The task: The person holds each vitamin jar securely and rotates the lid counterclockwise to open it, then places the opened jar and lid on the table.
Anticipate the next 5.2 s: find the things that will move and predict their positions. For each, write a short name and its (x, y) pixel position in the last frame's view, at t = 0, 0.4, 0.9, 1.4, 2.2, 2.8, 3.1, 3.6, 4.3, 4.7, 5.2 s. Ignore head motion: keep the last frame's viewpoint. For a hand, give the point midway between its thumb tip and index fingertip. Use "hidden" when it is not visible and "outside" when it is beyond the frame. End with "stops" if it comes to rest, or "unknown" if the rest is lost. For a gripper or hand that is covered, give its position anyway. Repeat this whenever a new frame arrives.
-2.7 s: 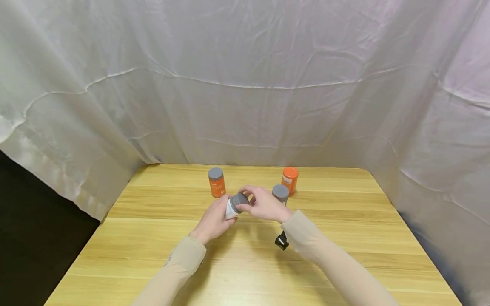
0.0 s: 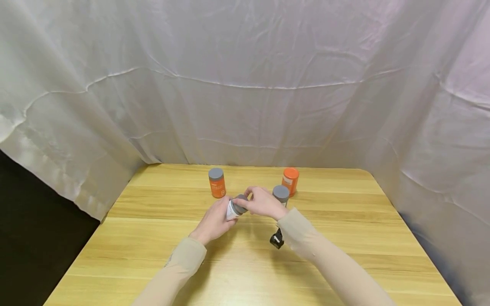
white-labeled vitamin jar: (231, 212) (231, 212) (231, 211) (229, 210) (226, 208) (220, 203) (215, 203) (203, 205) (190, 209) (187, 209) (186, 208)
gray jar lid: (240, 203) (240, 203) (241, 202) (240, 199) (241, 198) (240, 197) (238, 200) (234, 204) (226, 208) (222, 209) (218, 211)
left hand: (238, 211) (238, 211) (238, 210) (235, 210) (233, 209) (228, 203) (223, 201) (211, 202) (197, 206) (194, 206) (193, 205)
right hand: (240, 201) (240, 201) (238, 202) (239, 200) (239, 200) (239, 198) (237, 200) (232, 204) (225, 207) (221, 208) (218, 211)

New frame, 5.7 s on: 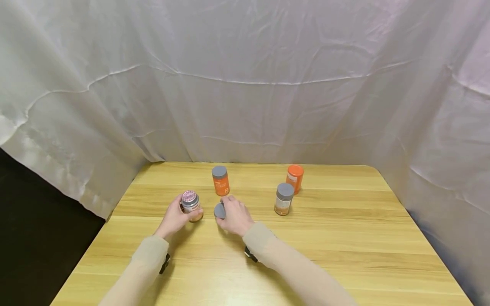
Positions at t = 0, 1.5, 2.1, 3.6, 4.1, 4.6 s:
left hand: (197, 202) (200, 198) (199, 198) (199, 180) (210, 166) (222, 160)
right hand: (220, 211) (221, 208) (220, 208) (229, 197) (241, 187) (252, 179)

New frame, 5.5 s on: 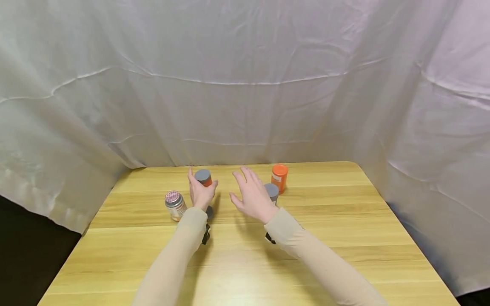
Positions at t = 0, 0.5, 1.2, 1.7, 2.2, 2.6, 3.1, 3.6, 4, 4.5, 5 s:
orange-labeled vitamin jar: (205, 185) (214, 186) (227, 194) (228, 196) (226, 193) (224, 195) (223, 201) (221, 205) stops
gray jar lid: (203, 175) (211, 177) (225, 182) (227, 185) (226, 182) (229, 185) (230, 191) (230, 196) stops
left hand: (205, 173) (217, 180) (231, 189) (234, 193) (233, 190) (234, 194) (231, 201) (228, 205) (226, 207) stops
right hand: (233, 183) (236, 184) (237, 185) (239, 188) (239, 188) (239, 189) (236, 190) (234, 192) (230, 193) (228, 196) (230, 197)

